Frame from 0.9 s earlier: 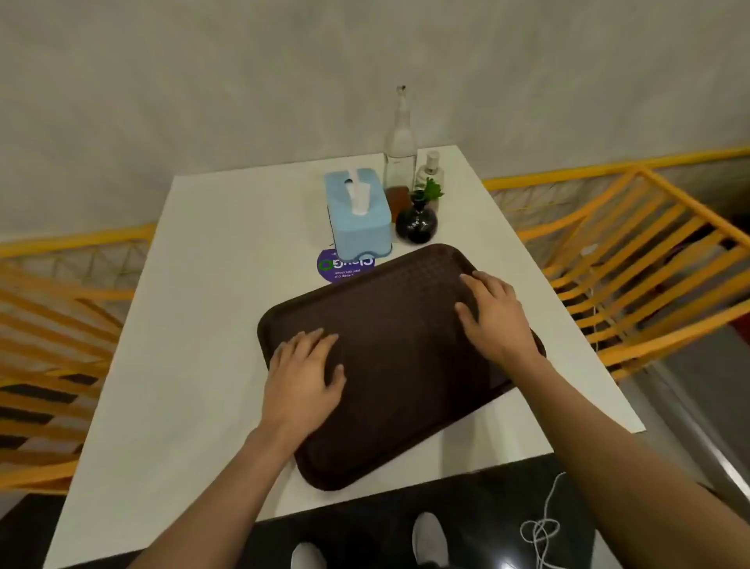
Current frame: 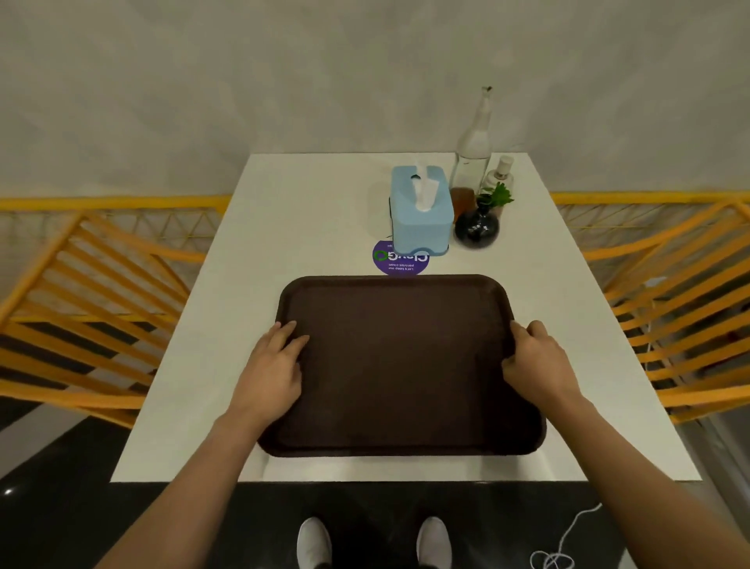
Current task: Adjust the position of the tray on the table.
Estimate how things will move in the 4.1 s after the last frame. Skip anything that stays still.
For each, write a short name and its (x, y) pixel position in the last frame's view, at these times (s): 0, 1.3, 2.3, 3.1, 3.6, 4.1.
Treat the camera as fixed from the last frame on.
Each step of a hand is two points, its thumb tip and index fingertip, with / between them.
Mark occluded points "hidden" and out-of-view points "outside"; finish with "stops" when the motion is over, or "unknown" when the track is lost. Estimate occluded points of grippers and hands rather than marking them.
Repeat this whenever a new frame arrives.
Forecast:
dark brown plastic tray: (401, 361) (340, 367) (301, 297) (297, 295) (293, 295) (298, 283)
left hand: (295, 362)/(303, 334) (230, 399)/(211, 378) (198, 288)/(197, 264) (202, 283)/(200, 259) (234, 265)/(231, 242) (374, 189)/(369, 172)
right hand: (511, 357)/(514, 327) (402, 324)/(388, 293) (344, 295)/(354, 270) (342, 286)/(355, 262) (358, 266)/(375, 246) (389, 222)/(458, 199)

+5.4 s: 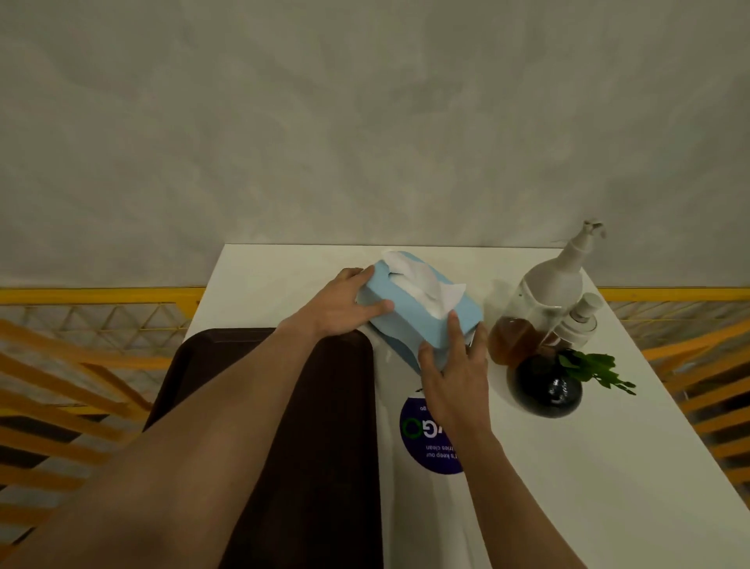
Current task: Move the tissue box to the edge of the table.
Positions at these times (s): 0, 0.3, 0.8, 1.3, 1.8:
light blue tissue box: (418, 307) (387, 291) (316, 279) (269, 262) (255, 250)
left hand: (391, 301)/(370, 267) (345, 289)/(333, 260) (275, 289)/(259, 263) (226, 274)/(212, 249) (210, 263)/(197, 240)
right hand: (425, 344)/(453, 311) (407, 313)/(440, 284) (340, 292)/(369, 257) (295, 268)/(318, 238) (281, 255)/(305, 227)

